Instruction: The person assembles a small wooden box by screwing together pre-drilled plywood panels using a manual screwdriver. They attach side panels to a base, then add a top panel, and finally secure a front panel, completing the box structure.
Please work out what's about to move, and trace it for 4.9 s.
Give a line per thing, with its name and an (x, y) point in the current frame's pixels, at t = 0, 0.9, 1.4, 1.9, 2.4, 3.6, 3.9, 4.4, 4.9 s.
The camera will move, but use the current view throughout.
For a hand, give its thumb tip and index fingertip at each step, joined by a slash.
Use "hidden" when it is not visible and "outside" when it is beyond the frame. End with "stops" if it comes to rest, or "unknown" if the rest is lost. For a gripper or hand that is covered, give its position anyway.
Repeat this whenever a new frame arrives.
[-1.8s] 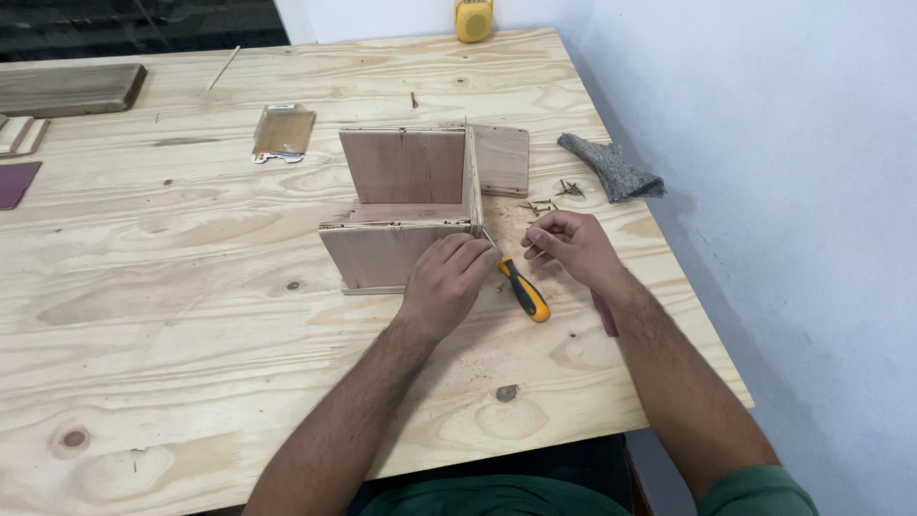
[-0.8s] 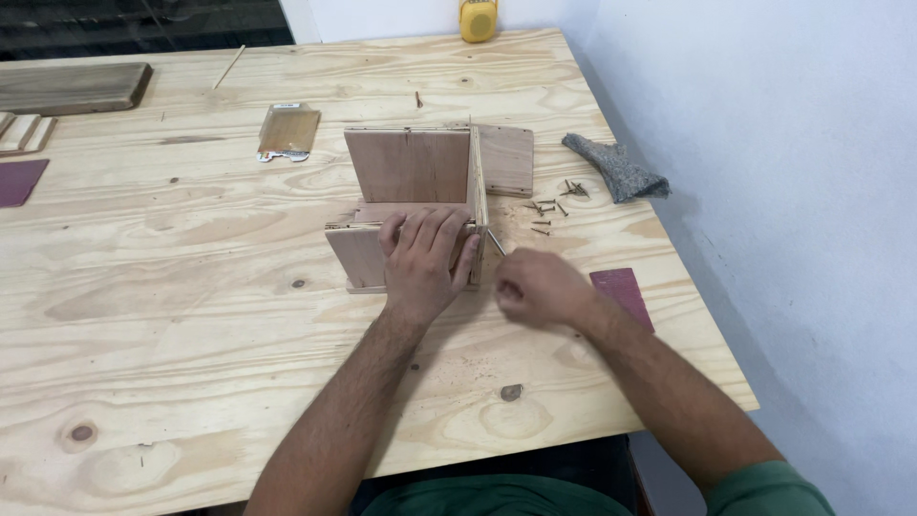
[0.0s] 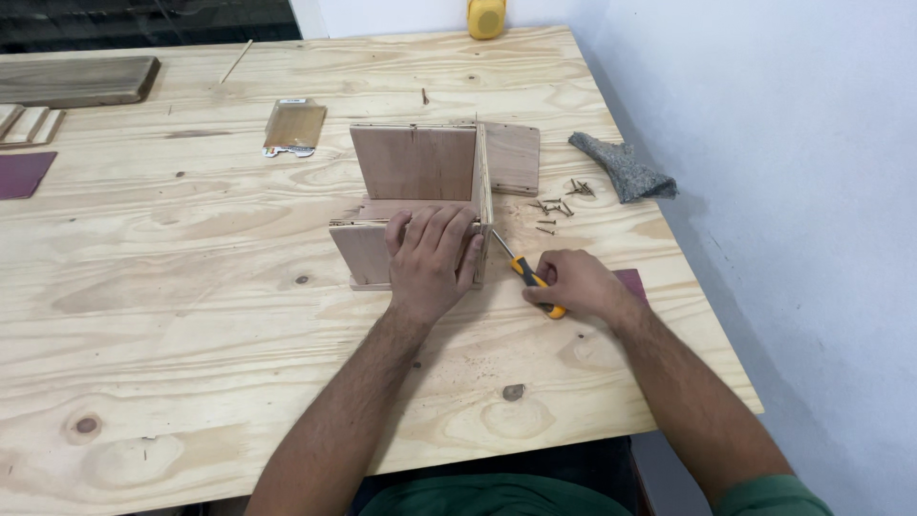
yellow and black screwdriver: (524, 269) (574, 238) stops
right hand: (530, 294)/(545, 282) (614, 224)/(624, 217) (618, 225)/(627, 219) (617, 228)/(626, 221) (617, 227)/(628, 221) (615, 222)/(604, 217) (608, 211)/(600, 220) (625, 213)/(607, 219) (631, 212)/(603, 221)

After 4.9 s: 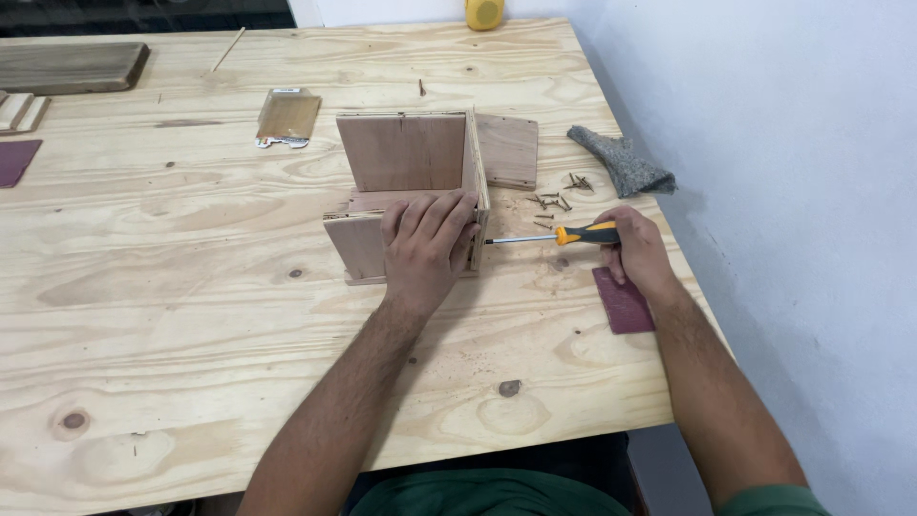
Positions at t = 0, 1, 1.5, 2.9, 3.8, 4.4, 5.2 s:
right hand: (629, 207)/(601, 216) (623, 208)/(604, 215) (623, 209)/(606, 209) (616, 213)/(607, 211) (617, 212)/(608, 209) (615, 218)/(620, 205) (617, 223)/(617, 206)

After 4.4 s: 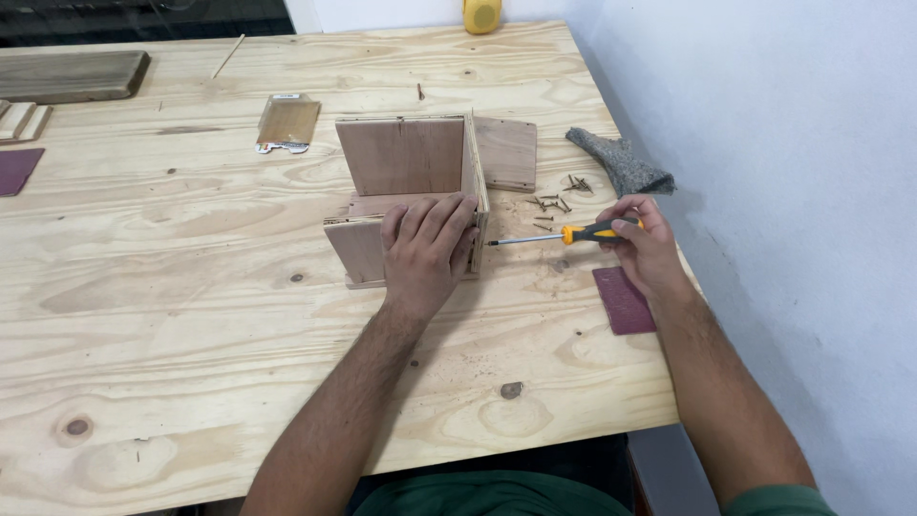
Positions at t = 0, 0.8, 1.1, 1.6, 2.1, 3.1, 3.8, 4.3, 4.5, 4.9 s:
right hand: (614, 220)/(619, 206) (616, 225)/(617, 208) (621, 214)/(610, 213) (619, 226)/(618, 209) (629, 218)/(615, 203) (625, 212)/(612, 209) (638, 207)/(610, 207) (629, 211)/(620, 204) (626, 219)/(626, 200) (644, 209)/(621, 192)

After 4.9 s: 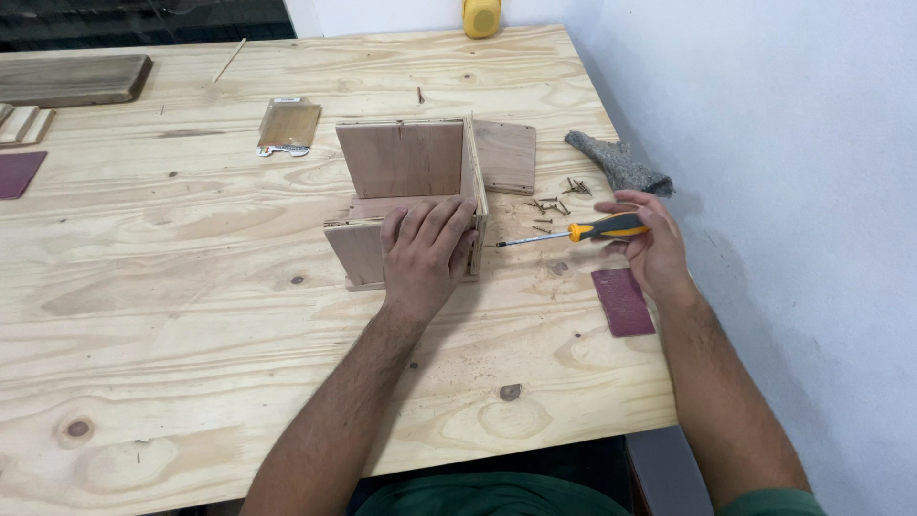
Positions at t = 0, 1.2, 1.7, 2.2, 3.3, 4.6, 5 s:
yellow and black screwdriver: (577, 232) (579, 236) (577, 238) (583, 240) (516, 284) (529, 265) (568, 232)
right hand: (642, 211)/(619, 194) (643, 201)/(617, 198) (638, 206)/(613, 207) (625, 221)/(616, 216) (501, 255)/(496, 241) (546, 292)/(558, 273) (607, 213)/(610, 205)

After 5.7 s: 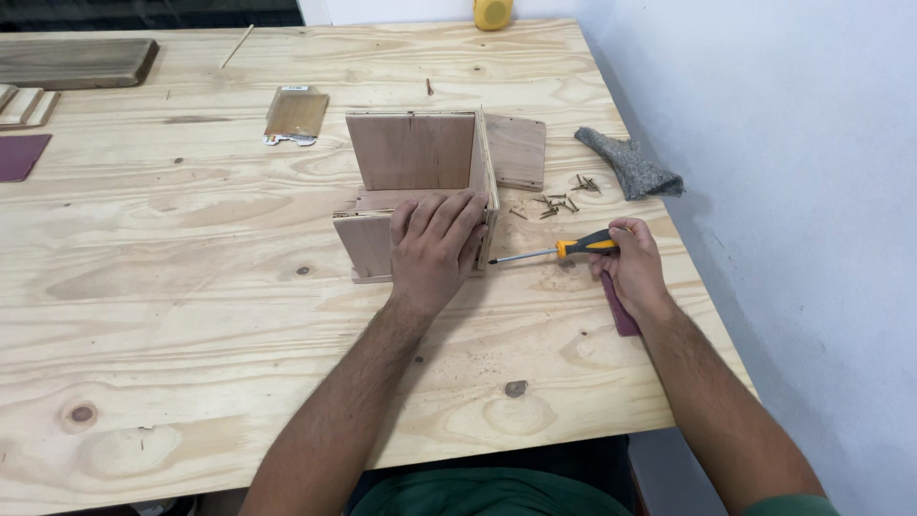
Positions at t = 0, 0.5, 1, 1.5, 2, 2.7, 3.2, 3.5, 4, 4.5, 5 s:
yellow and black screwdriver: (567, 248) (568, 247) (567, 248) (569, 247) (568, 247) (569, 246) (568, 247) (568, 247) (569, 247) (560, 247) (549, 258)
left hand: (489, 223)/(489, 194) (488, 224)/(489, 194) (489, 225)/(489, 195) (489, 224)/(490, 193) (489, 225)/(492, 193) (489, 224)/(490, 194) (488, 225)/(490, 194) (488, 224)/(491, 193) (517, 227)/(483, 195) (491, 218)/(473, 212) (479, 217)/(463, 210)
right hand: (614, 233)/(614, 229) (617, 232)/(616, 228) (616, 238)/(617, 225) (619, 237)/(620, 227) (620, 238)/(621, 227) (618, 237)/(620, 226) (618, 237)/(620, 228) (618, 237)/(620, 228) (616, 238)/(618, 229) (611, 238)/(606, 226) (596, 248)/(587, 243)

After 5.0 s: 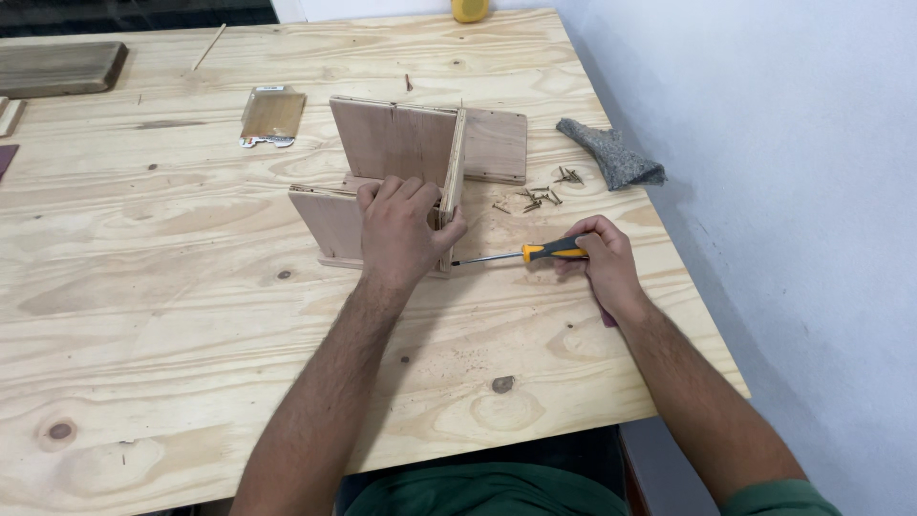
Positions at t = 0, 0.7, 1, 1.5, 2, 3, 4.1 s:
yellow and black screwdriver: (533, 252) (532, 257) (539, 251) (544, 231) (548, 243) (550, 241) (550, 235)
left hand: (458, 214)/(442, 208) (448, 234)/(436, 213) (464, 219)/(453, 181) (481, 207)/(477, 174) stops
right hand: (580, 240)/(571, 235) (571, 259)/(566, 245) (588, 227)/(572, 234) (588, 202)/(575, 201) (594, 214)/(577, 218) (596, 217)/(588, 210) (600, 207)/(584, 201)

